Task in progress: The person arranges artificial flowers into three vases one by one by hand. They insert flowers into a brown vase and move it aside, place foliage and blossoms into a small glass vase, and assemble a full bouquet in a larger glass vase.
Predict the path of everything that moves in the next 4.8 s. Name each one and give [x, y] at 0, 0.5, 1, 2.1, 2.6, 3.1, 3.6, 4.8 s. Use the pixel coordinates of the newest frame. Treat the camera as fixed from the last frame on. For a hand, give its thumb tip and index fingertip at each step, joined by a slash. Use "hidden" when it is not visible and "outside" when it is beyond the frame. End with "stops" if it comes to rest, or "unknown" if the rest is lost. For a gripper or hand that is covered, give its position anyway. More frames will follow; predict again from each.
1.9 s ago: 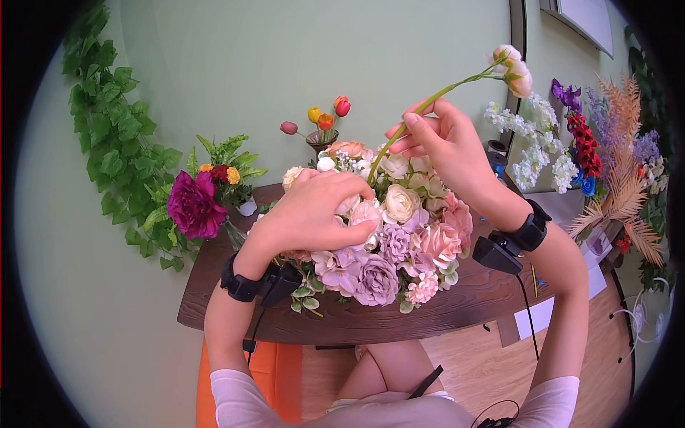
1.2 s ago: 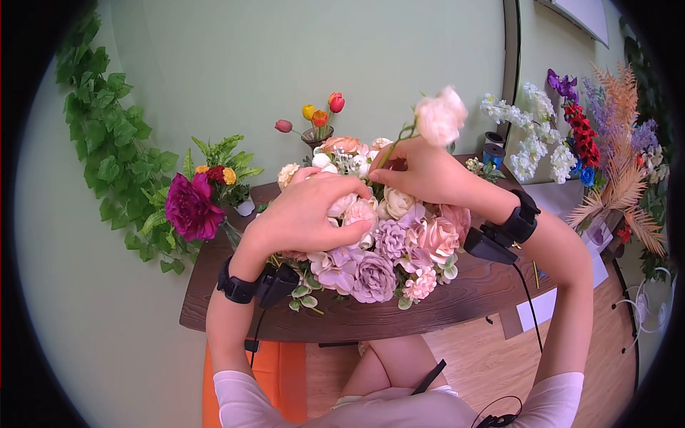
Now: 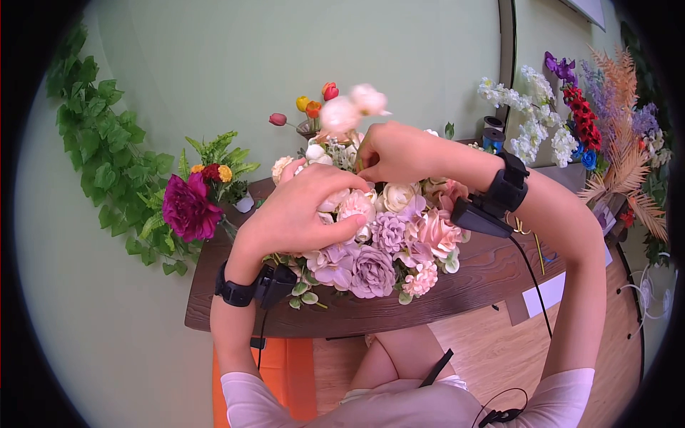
pale pink two-bloom flower stem: [353, 131] [350, 151] [360, 147] [341, 178] [341, 178] [341, 178] [341, 178] hidden
left hand: [350, 223]/[358, 192] [351, 221]/[357, 192] [352, 220]/[360, 193] [276, 237]/[271, 202] [280, 258]/[282, 242] [355, 277]/[345, 253] [360, 266]/[354, 250] [366, 274]/[359, 256]
right hand: [366, 173]/[375, 173] [375, 177]/[378, 169] [378, 158]/[358, 130] [411, 173]/[395, 146] [473, 189]/[460, 185] [422, 242]/[423, 228] [429, 223]/[424, 217] [500, 251]/[489, 241]

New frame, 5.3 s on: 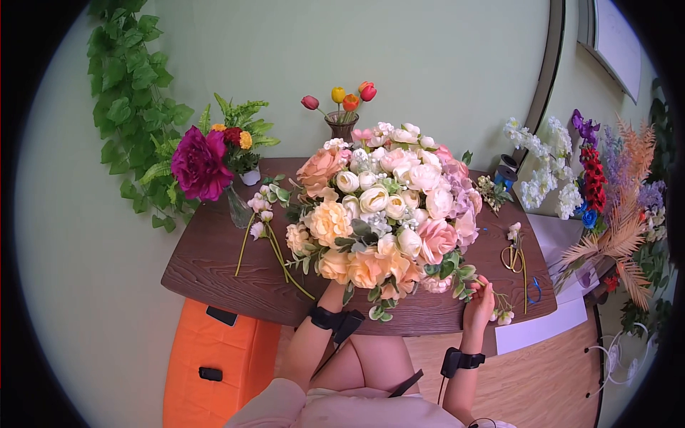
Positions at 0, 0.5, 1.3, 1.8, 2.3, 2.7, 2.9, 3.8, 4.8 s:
pale pink flower stem with bare twigs: [485, 294] [485, 288] [487, 290] [492, 285] [571, 227] [534, 173] [531, 141] [494, 99] [415, 145]
left hand: [364, 274]/[361, 255] [366, 278]/[363, 259] [369, 272]/[365, 252] [406, 314]/[424, 286] [423, 268]/[407, 224] [422, 279]/[412, 234] [422, 280]/[413, 235] [415, 283]/[409, 235] [416, 280]/[413, 227]
right hand: [491, 284]/[481, 277] [493, 285]/[482, 278] [487, 284]/[482, 278] [499, 282]/[496, 273] [595, 247]/[592, 231] [548, 168]/[536, 151] [514, 151]/[501, 136] [465, 126]/[454, 126] [412, 169]/[418, 164]

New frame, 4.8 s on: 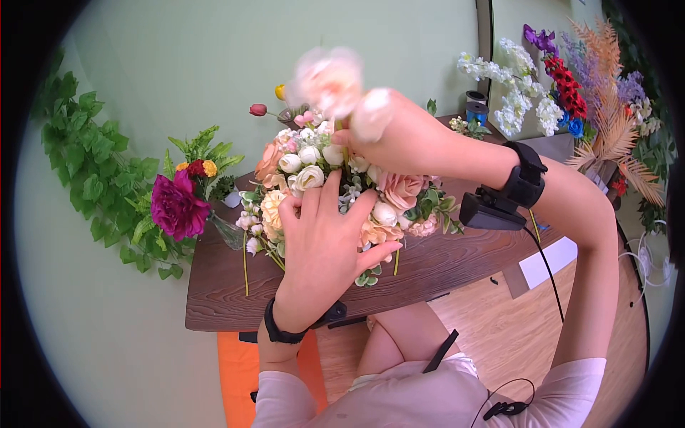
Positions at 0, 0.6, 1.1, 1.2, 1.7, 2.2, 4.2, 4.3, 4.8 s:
large pastel bouquet in vase: [348, 187] [348, 187] [348, 187] [348, 187] [348, 187] [348, 187] [357, 177] [357, 176] [358, 182]
pale pink flower stem with bare twigs: [340, 112] [318, 174] [317, 170] [316, 169] [329, 174] [340, 179] [333, 173] stops
blush three-bloom flower stem: [398, 255] [398, 255] [398, 255] [398, 255] [398, 255] [398, 255] [398, 255] [438, 230] [454, 234]
left hand: [393, 245]/[369, 194] [388, 244]/[371, 196] [392, 242]/[373, 190] [391, 242]/[372, 192] [382, 249]/[361, 203] [380, 250]/[362, 202] [344, 218]/[336, 200] [343, 221]/[334, 203] [338, 252]/[325, 237]
right hand: [346, 137]/[351, 130] [353, 162]/[359, 153] [357, 172]/[358, 163] [356, 173]/[355, 163] [358, 166]/[345, 151] [355, 176]/[357, 163] [440, 201]/[435, 204] [443, 203]/[438, 207] [459, 221]/[454, 225]

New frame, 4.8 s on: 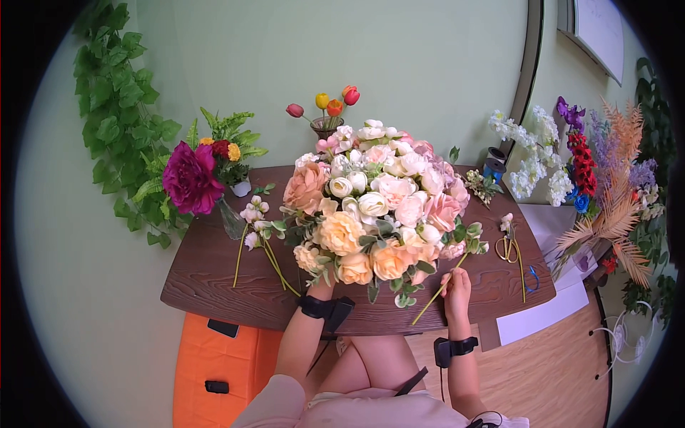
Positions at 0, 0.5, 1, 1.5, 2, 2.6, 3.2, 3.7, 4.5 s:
blush three-bloom flower stem: [449, 278] [450, 278] [453, 276] [546, 224] [553, 138] [519, 85] [469, 90] [426, 116] [423, 180]
right hand: [458, 268]/[452, 271] [459, 270]/[453, 272] [459, 270]/[455, 272] [563, 220]/[560, 214] [548, 141]/[539, 133] [467, 124]/[463, 118] [424, 147]/[432, 139] [404, 179]/[409, 167] [395, 202]/[386, 173]

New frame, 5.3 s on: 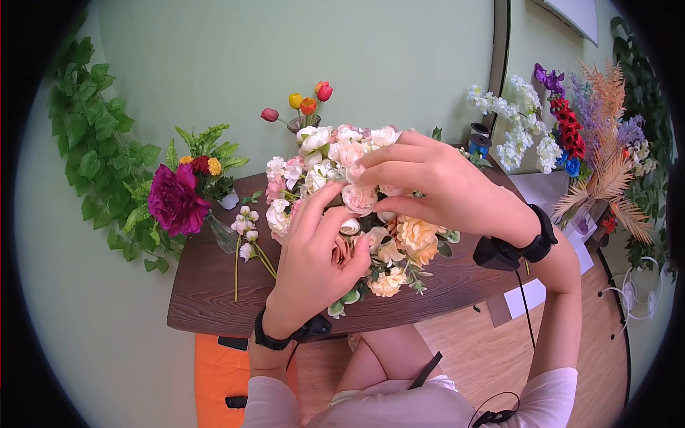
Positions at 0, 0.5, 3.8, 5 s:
blush three-bloom flower stem: [374, 182] [369, 183] [382, 152] hidden
left hand: [362, 243]/[353, 212] [354, 248]/[353, 218] [338, 254]/[334, 238] [356, 224]/[356, 188]
right hand: [387, 206]/[368, 182] [395, 201]/[376, 174] [447, 224]/[445, 218] [513, 165]/[508, 158]

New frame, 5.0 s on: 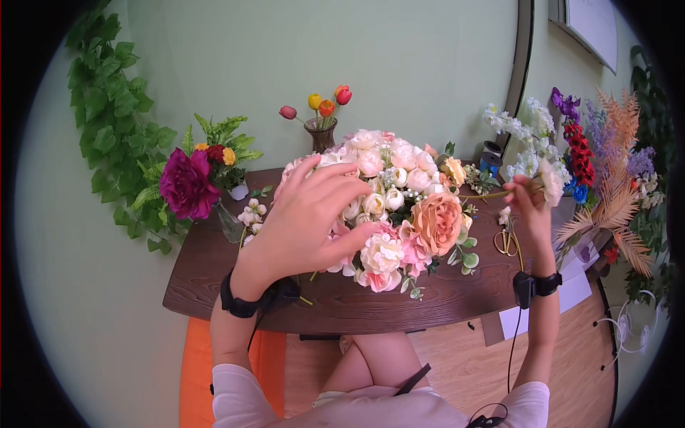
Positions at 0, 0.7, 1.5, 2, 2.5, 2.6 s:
cream three-bloom flower stem: [514, 192] [540, 107] [427, 122] [425, 105] [410, 123] [409, 128]
left hand: [362, 226]/[365, 192] [370, 252]/[362, 215] [364, 255]/[358, 214] [359, 253]/[357, 214] stops
right hand: [520, 186]/[515, 178] [585, 95]/[561, 82] [433, 106]/[426, 106] [423, 86]/[424, 97] [404, 127]/[410, 128] [402, 130]/[409, 132]

